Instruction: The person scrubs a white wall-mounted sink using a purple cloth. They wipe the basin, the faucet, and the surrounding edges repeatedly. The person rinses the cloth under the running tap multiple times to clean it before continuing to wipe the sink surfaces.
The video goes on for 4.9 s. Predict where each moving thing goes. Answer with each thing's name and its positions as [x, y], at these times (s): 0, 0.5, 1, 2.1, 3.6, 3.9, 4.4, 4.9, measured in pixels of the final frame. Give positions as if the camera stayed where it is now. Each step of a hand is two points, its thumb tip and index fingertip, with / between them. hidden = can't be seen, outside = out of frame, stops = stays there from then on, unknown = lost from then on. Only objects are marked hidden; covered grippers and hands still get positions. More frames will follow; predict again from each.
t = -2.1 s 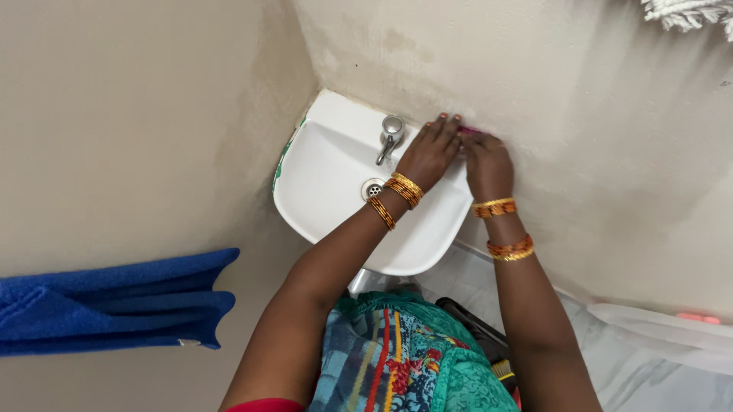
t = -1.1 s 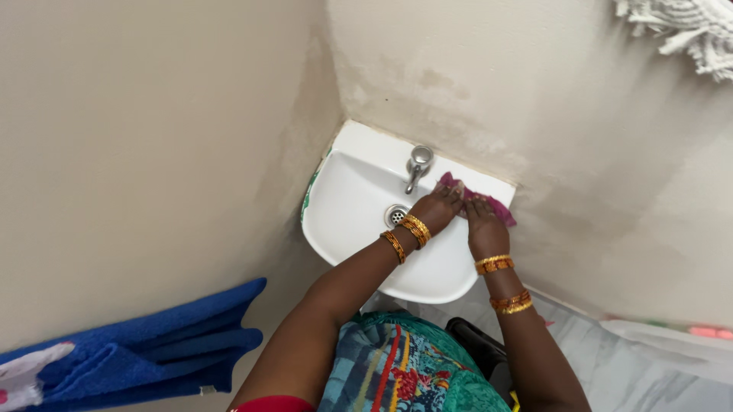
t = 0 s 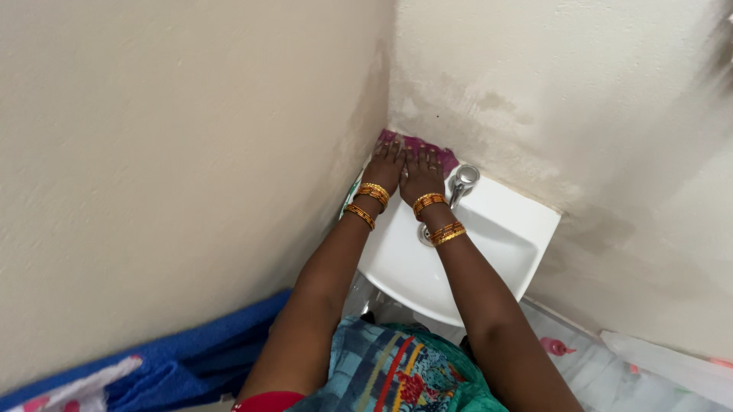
purple cloth: [413, 147] [413, 141] [394, 158] [371, 188] [438, 295] [455, 300] [470, 305] [485, 301]
left hand: [397, 166]/[402, 147] [396, 160]/[401, 143] [375, 179]/[378, 161] [358, 209]/[356, 187] [431, 323]/[419, 319] [447, 329]/[435, 326] [460, 332]/[447, 329] [469, 339]/[467, 336]
right hand: [402, 170]/[409, 147] [406, 169]/[408, 145] [388, 184]/[388, 163] [354, 222]/[355, 188] [441, 321]/[431, 319] [456, 325]/[447, 322] [475, 330]/[463, 325] [497, 330]/[487, 328]

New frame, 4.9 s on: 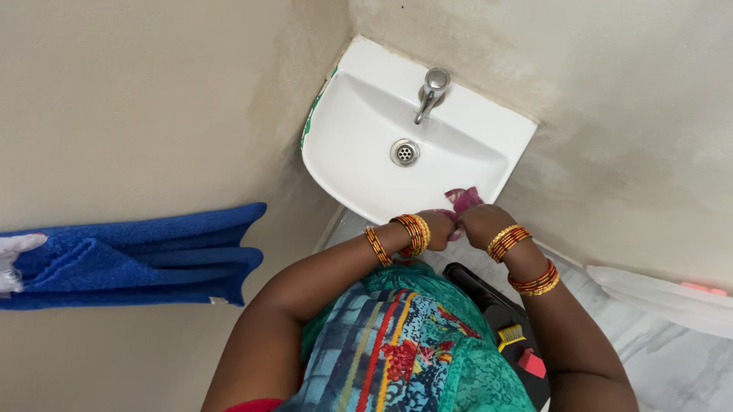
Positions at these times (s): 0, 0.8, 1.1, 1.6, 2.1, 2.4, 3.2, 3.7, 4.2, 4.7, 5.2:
purple cloth: [460, 204] [492, 157] [491, 157] [460, 189] [442, 216] [433, 221] [413, 146] [436, 161] [420, 155] [378, 134] [350, 129]
left hand: [443, 240]/[442, 239] [464, 172]/[483, 157] [464, 182]/[482, 169] [447, 206]/[465, 198] [428, 225]/[439, 223] [414, 215]/[427, 216] [401, 172]/[403, 146] [422, 184]/[430, 162] [395, 175]/[407, 153] [360, 158]/[369, 129] [329, 107]/[341, 118]
right hand: [469, 229]/[460, 229] [493, 159]/[495, 152] [498, 159]/[501, 157] [478, 192]/[479, 194] [455, 225]/[455, 221] [440, 224]/[443, 221] [406, 179]/[409, 150] [411, 191]/[430, 162] [377, 186]/[405, 153] [351, 173]/[364, 132] [326, 176]/[332, 137]

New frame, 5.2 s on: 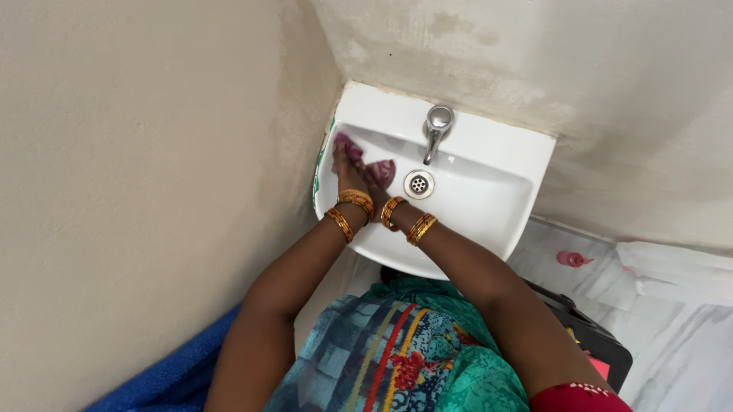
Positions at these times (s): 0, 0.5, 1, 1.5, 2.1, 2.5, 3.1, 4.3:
purple cloth: [364, 162] [373, 217] [380, 194] [388, 171] [418, 211] [450, 210] [456, 210] [440, 236]
left hand: [339, 146]/[352, 154] [371, 243]/[366, 230] [372, 226]/[367, 196] [376, 198]/[374, 172] [409, 242]/[403, 229] [435, 240]/[431, 237] [436, 240]/[445, 223] [427, 256]/[422, 251]
right hand: [348, 213]/[346, 172] [362, 253]/[358, 239] [366, 231]/[367, 204] [373, 207]/[373, 182] [410, 245]/[406, 230] [438, 241]/[438, 223] [439, 239]/[445, 220] [432, 252]/[429, 248]

